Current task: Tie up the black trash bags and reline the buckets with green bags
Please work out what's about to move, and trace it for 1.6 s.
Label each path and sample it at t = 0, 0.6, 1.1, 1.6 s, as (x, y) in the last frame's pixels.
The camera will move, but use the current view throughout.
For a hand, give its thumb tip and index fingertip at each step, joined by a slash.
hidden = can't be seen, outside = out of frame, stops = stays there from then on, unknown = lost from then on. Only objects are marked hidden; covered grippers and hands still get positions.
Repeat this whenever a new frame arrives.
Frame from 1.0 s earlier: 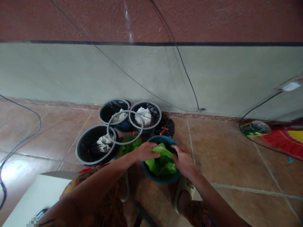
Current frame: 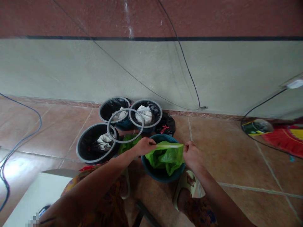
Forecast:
left hand: (156, 146)/(156, 147) (163, 148)/(163, 149) (147, 146)/(149, 145) (152, 145)/(153, 148)
right hand: (186, 147)/(184, 148) (170, 145)/(169, 148) (182, 145)/(180, 147) (173, 149)/(172, 137)

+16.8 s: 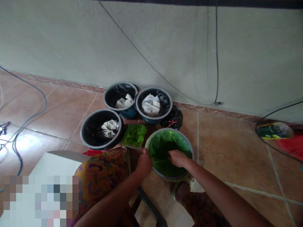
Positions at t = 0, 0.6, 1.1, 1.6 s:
left hand: (151, 160)/(148, 153) (152, 158)/(150, 154) (152, 157)/(150, 153) (158, 138)/(160, 128)
right hand: (169, 158)/(168, 157) (185, 147)/(186, 139) (189, 149)/(194, 144) (189, 157)/(195, 151)

